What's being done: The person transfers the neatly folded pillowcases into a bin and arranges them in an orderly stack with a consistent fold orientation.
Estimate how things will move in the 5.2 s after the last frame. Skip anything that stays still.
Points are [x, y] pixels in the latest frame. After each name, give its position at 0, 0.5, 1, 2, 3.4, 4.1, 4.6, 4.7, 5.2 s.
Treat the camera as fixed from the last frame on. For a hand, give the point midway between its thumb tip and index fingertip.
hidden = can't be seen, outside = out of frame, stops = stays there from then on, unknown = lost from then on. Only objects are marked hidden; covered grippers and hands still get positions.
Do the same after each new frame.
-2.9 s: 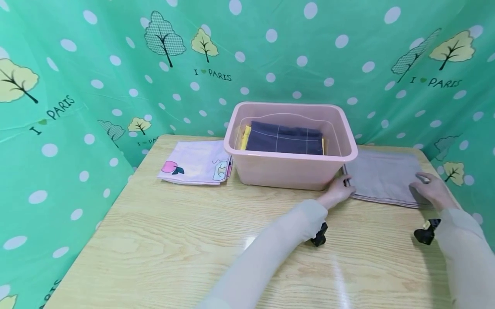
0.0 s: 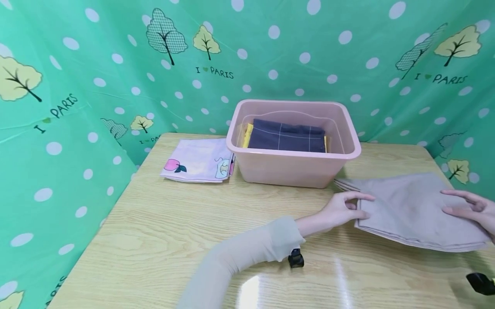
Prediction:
folded gray pillowcase: [414, 210] [409, 215] [383, 217] [351, 215] [317, 212] [312, 198] [310, 179] [309, 175] [308, 161]
left hand: [373, 208] [363, 213] [340, 214] [307, 210] [268, 208] [259, 200] [255, 180] [254, 175] [254, 158]
right hand: [444, 200] [442, 202] [419, 206] [388, 206] [361, 204] [360, 192] [358, 174] [358, 171] [354, 155]

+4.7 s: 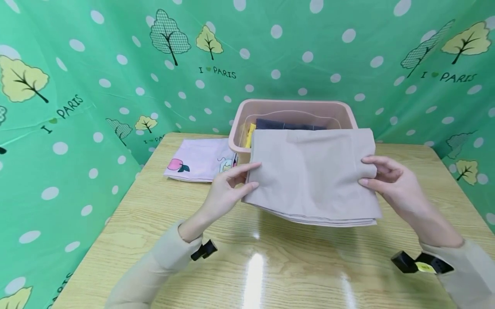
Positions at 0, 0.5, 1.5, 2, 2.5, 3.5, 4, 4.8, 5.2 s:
folded gray pillowcase: [311, 175] [309, 161] [307, 136] [306, 127] [303, 121] [300, 120] [299, 121] [287, 138] [287, 138]
left hand: [256, 175] [256, 158] [257, 131] [257, 123] [257, 117] [257, 114] [257, 117] [246, 125] [241, 129]
right hand: [361, 171] [357, 155] [349, 126] [344, 117] [339, 110] [334, 109] [331, 112] [327, 121] [321, 126]

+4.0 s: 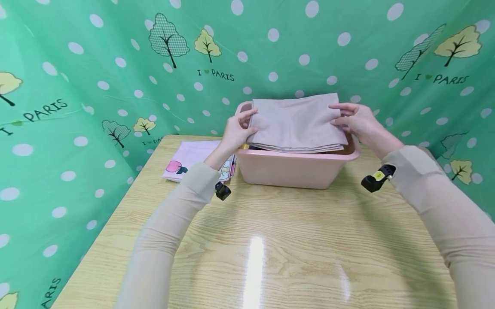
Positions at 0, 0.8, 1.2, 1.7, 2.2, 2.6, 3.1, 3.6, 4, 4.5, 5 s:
folded gray pillowcase: [296, 123] [286, 139] stops
left hand: [255, 118] [244, 126] [240, 130] [231, 139] [220, 146] [209, 150] [196, 155] [183, 159] [175, 162] [170, 163] [169, 163]
right hand: [327, 113] [324, 122] [318, 127] [306, 137] [288, 150] [276, 162] [261, 174] [249, 180] [240, 184] [233, 185] [226, 182]

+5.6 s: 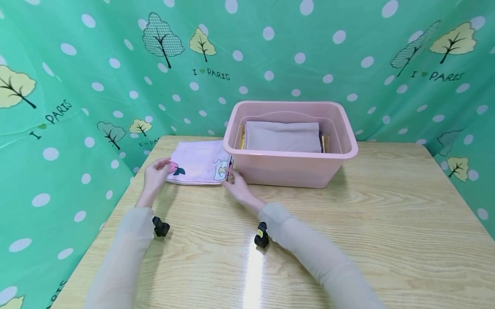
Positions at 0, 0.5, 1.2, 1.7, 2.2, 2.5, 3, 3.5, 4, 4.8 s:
folded pink pillowcase with cartoon print: [196, 163] [196, 163] [197, 162] [197, 163] [190, 172] [188, 175] [185, 177] [180, 175] [177, 173] [170, 169]
left hand: [164, 160] [165, 159] [167, 161] [166, 164] [162, 173] [160, 175] [156, 174] [149, 172] [144, 170] [130, 171]
right hand: [220, 174] [219, 171] [218, 166] [219, 167] [215, 172] [214, 174] [210, 174] [207, 172] [205, 169] [200, 164]

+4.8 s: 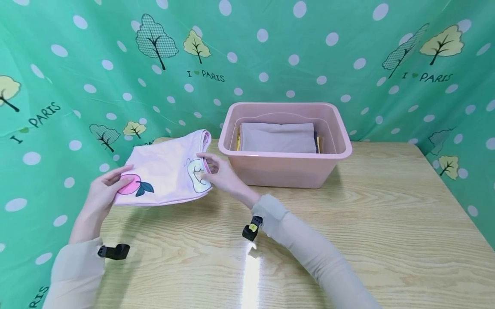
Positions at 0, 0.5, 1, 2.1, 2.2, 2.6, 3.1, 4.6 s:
folded pink pillowcase with cartoon print: [165, 171] [165, 165] [172, 159] [202, 148] [205, 147] [216, 143] [230, 139] [268, 125]
left hand: [124, 173] [126, 166] [131, 160] [159, 146] [162, 144] [174, 138] [190, 133] [226, 118]
right hand: [195, 166] [198, 158] [207, 152] [238, 140] [242, 139] [254, 135] [269, 131] [307, 118]

